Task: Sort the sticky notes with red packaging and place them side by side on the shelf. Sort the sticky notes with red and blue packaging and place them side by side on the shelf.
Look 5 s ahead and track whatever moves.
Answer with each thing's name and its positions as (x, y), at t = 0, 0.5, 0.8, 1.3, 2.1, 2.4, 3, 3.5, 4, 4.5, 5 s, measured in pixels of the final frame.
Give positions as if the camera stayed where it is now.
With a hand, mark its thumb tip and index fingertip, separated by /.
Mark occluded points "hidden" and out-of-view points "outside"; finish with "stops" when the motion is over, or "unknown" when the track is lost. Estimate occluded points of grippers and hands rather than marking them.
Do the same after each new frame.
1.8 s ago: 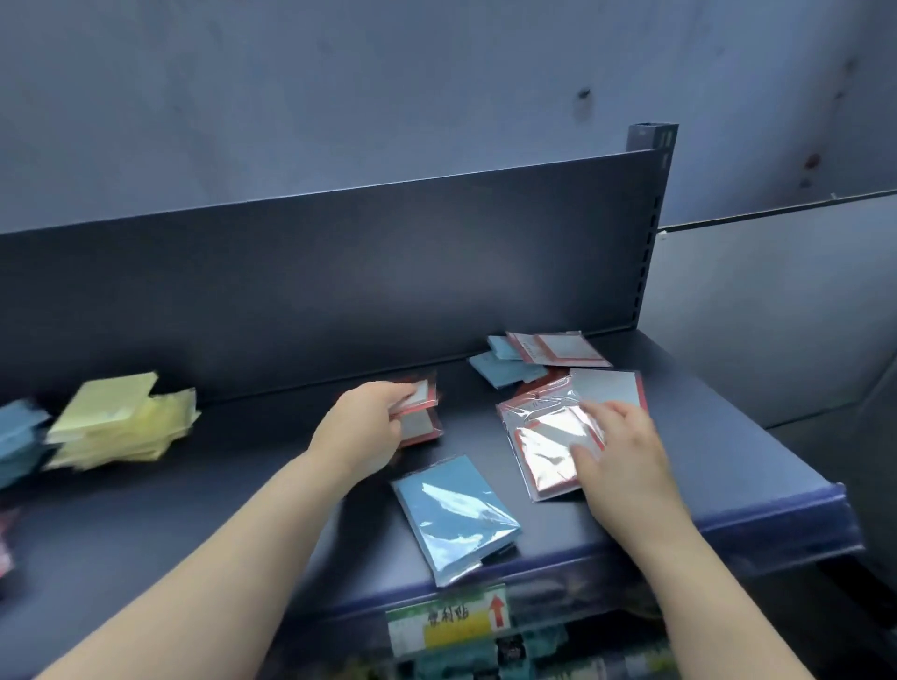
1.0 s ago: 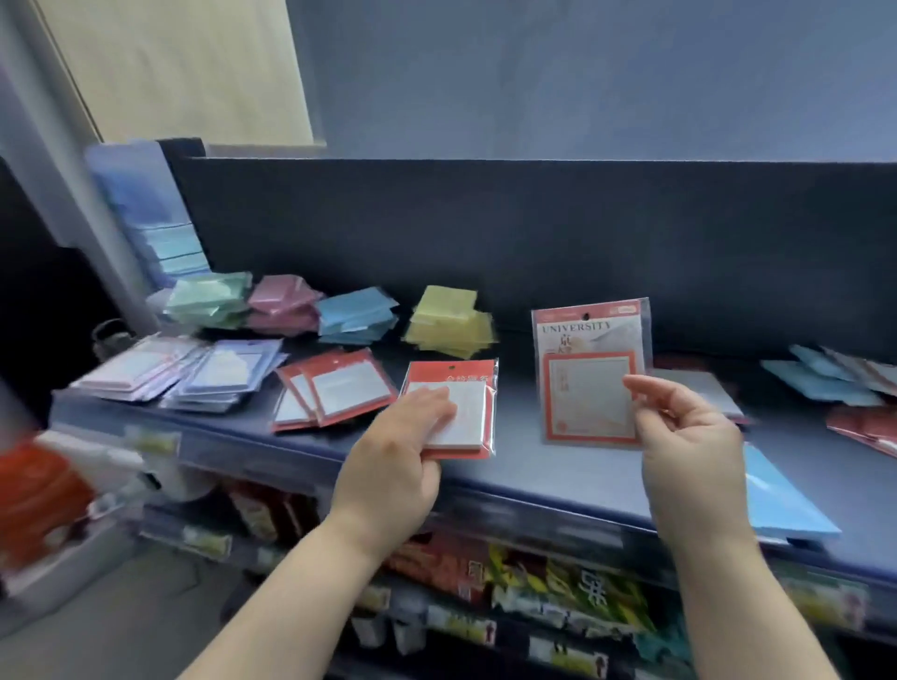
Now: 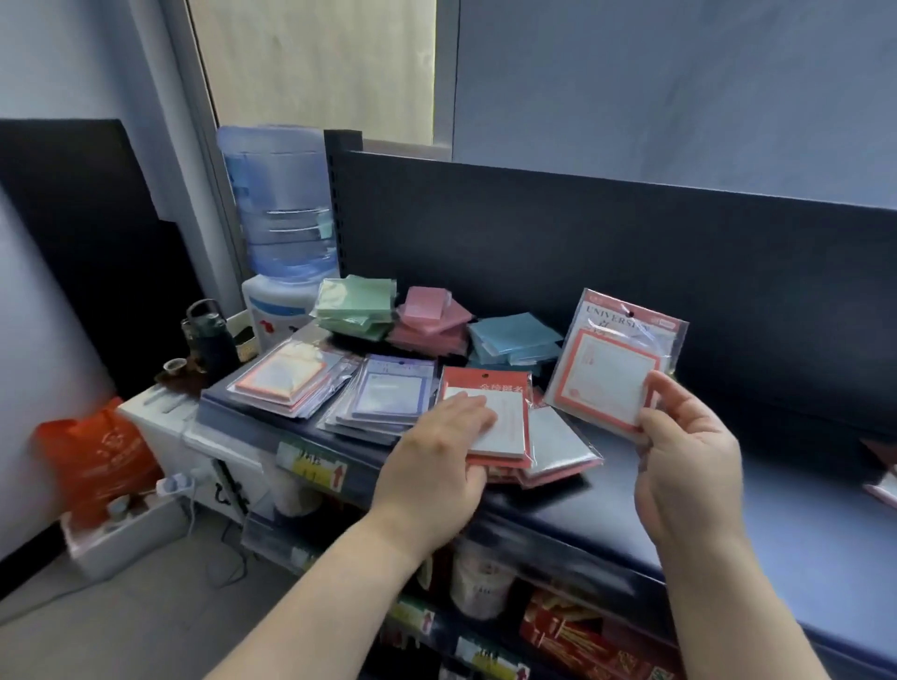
red sticky note pack: (485, 416) (521, 430) (516, 420) stops
orange-bordered University note pack: (614, 365) (567, 385) (505, 355) (306, 361) (304, 374) stops
left hand: (470, 456)/(493, 408) (536, 453)/(520, 412) (457, 405)/(439, 351) (261, 392)/(261, 341) (401, 424)/(414, 386) (618, 534)/(626, 472) outside outside outside outside (868, 449)/(874, 440)
right hand: (641, 409)/(643, 371) (600, 416)/(595, 377) (524, 381)/(522, 340) (296, 373)/(292, 342) (454, 451)/(495, 402) (694, 592)/(746, 528) outside outside outside outside outside

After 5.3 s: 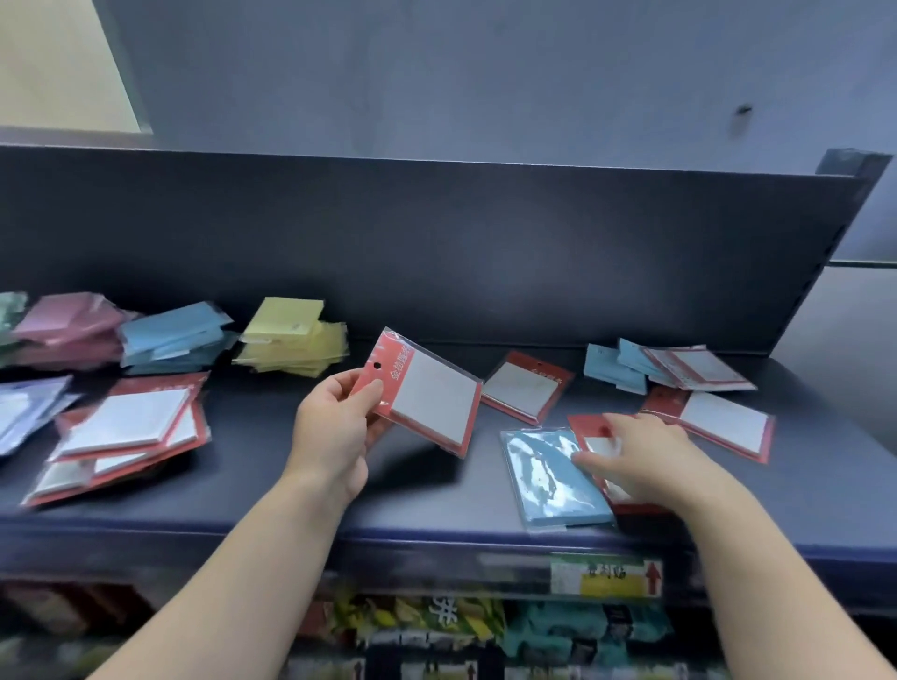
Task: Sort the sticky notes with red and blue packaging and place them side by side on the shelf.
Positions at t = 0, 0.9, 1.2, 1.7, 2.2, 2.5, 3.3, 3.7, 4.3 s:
red sticky note pack: (425, 393) (397, 432) (374, 416) (234, 462) (129, 417) (120, 418) hidden hidden hidden
red sticky note pack: (614, 463) (612, 448) (573, 372) (317, 420) (184, 403) (150, 404) (119, 418) stops
left hand: (376, 378)/(377, 373) (361, 407)/(357, 403) (321, 400)/(323, 395) (163, 438)/(167, 431) (65, 374)/(61, 370) (70, 373)/(67, 342) (286, 411)/(301, 364) (527, 465)/(529, 410) (555, 402)/(524, 353)
right hand: (569, 454)/(602, 416) (621, 418)/(646, 368) (588, 335)/(604, 301) (333, 373)/(331, 359) (199, 359)/(218, 339) (179, 365)/(186, 349) (315, 422)/(379, 379) (569, 484)/(599, 423) (663, 422)/(679, 383)

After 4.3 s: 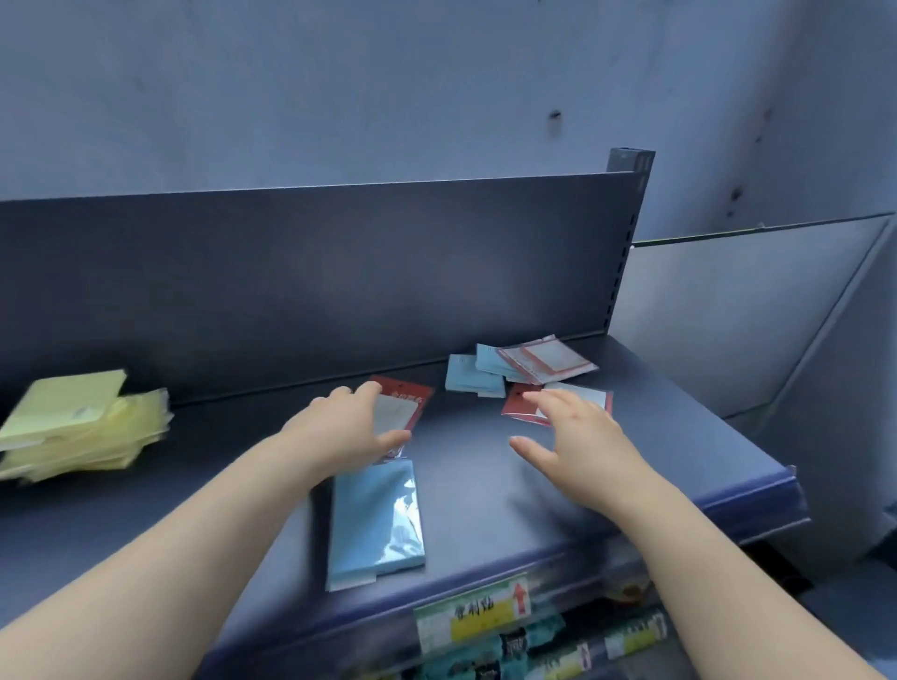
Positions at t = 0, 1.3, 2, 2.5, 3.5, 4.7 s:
red sticky note pack: (397, 408) (303, 447) outside outside outside outside
orange-bordered University note pack: (548, 359) (433, 366) outside outside outside outside
left hand: (409, 433)/(375, 384) (288, 456)/(298, 435) outside outside outside outside
right hand: (511, 431)/(522, 386) (482, 376)/(459, 362) outside outside outside outside

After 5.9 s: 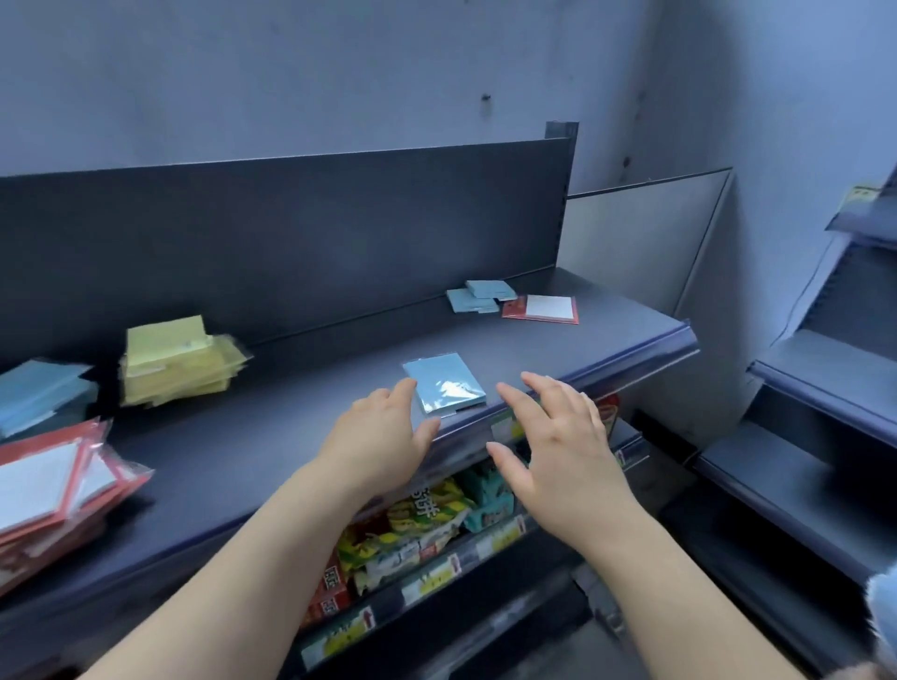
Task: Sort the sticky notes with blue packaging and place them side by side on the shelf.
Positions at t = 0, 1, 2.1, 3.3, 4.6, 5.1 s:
large blue sticky note pack: (444, 381) (450, 354) (401, 358) outside outside outside
small blue sticky note pack: (492, 289) (484, 272) (450, 287) outside hidden hidden
left hand: (438, 413)/(414, 373) (475, 370)/(437, 350) (428, 378)/(385, 343) outside (51, 400)/(64, 346) (376, 405)/(372, 346)
right hand: (490, 442)/(500, 386) (489, 298)/(487, 274) (438, 303)/(420, 283) outside (139, 407)/(166, 337) (405, 398)/(422, 353)

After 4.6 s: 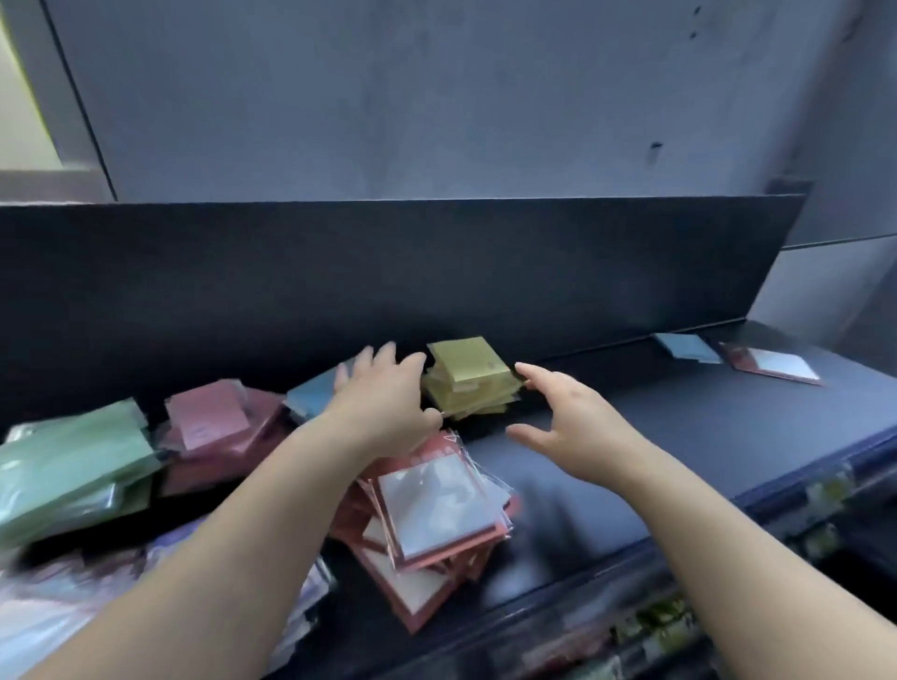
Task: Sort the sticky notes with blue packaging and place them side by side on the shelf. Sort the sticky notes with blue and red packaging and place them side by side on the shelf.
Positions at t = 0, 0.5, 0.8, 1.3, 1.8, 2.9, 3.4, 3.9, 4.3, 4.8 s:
square blue sticky note pack: (687, 346) (687, 346) (687, 346) (687, 346) (683, 349) (665, 399) (585, 532) outside outside (245, 561)
red sticky note pack: (772, 363) (772, 363) (772, 363) (772, 363) (754, 363) (725, 408) (640, 429) (492, 519) (416, 486) (416, 452)
left hand: (432, 408)/(419, 356) (755, 455)/(713, 391) (829, 475)/(771, 414) (733, 384)/(695, 341) (704, 349)/(664, 322) (679, 421)/(678, 400) (619, 577)/(582, 546) outside outside (230, 611)/(187, 582)
right hand: (507, 425)/(515, 358) (755, 449)/(748, 403) (860, 456)/(842, 412) (820, 406)/(808, 373) (771, 382)/(759, 337) (743, 388)/(709, 362) (687, 430)/(653, 382) (548, 520)/(522, 448) (469, 473)/(447, 403) (452, 424)/(423, 393)

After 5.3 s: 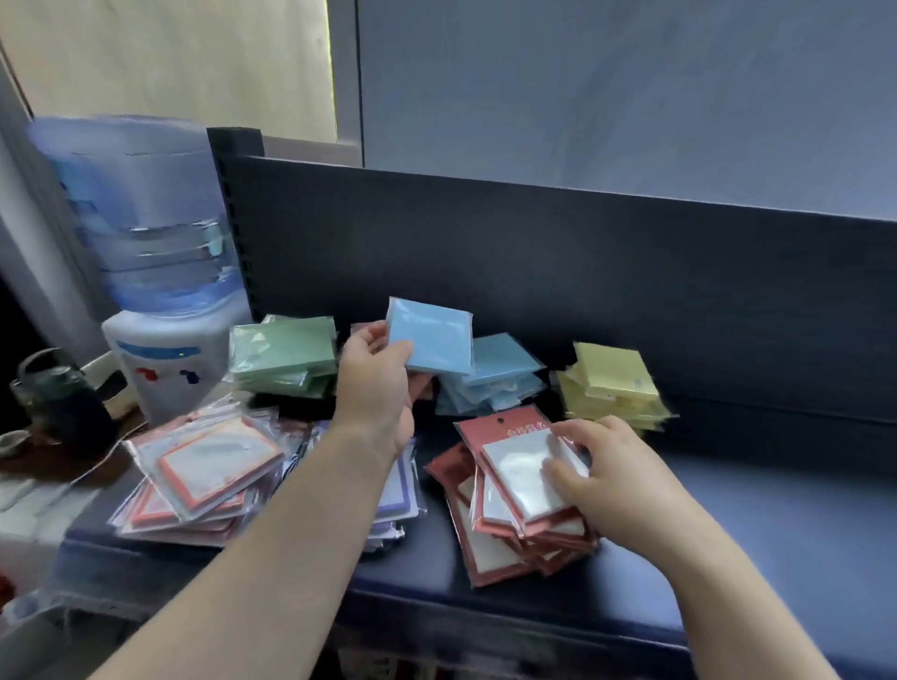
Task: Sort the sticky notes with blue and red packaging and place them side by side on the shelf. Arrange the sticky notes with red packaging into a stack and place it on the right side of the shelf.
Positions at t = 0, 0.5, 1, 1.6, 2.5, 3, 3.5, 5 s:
square blue sticky note pack: (429, 336) (477, 342) (470, 348) stops
red sticky note pack: (524, 465) (524, 464) (526, 462) (560, 486) (669, 510) (688, 516) (667, 490) outside
stack of red sticky note packs: (512, 508) (512, 508) (517, 504) (550, 512) (636, 496) (663, 490) (647, 466) outside
left hand: (406, 347)/(397, 325) (462, 343)/(462, 334) (482, 445)/(458, 403) (508, 469)/(499, 457) (636, 498)/(608, 430) (705, 511)/(571, 402) (677, 474)/(627, 407) outside
right hand: (545, 451)/(544, 416) (544, 461)/(561, 435) (538, 454)/(532, 444) (562, 468)/(560, 461) (667, 531)/(645, 441) (668, 529)/(713, 408) (649, 522)/(651, 434) outside

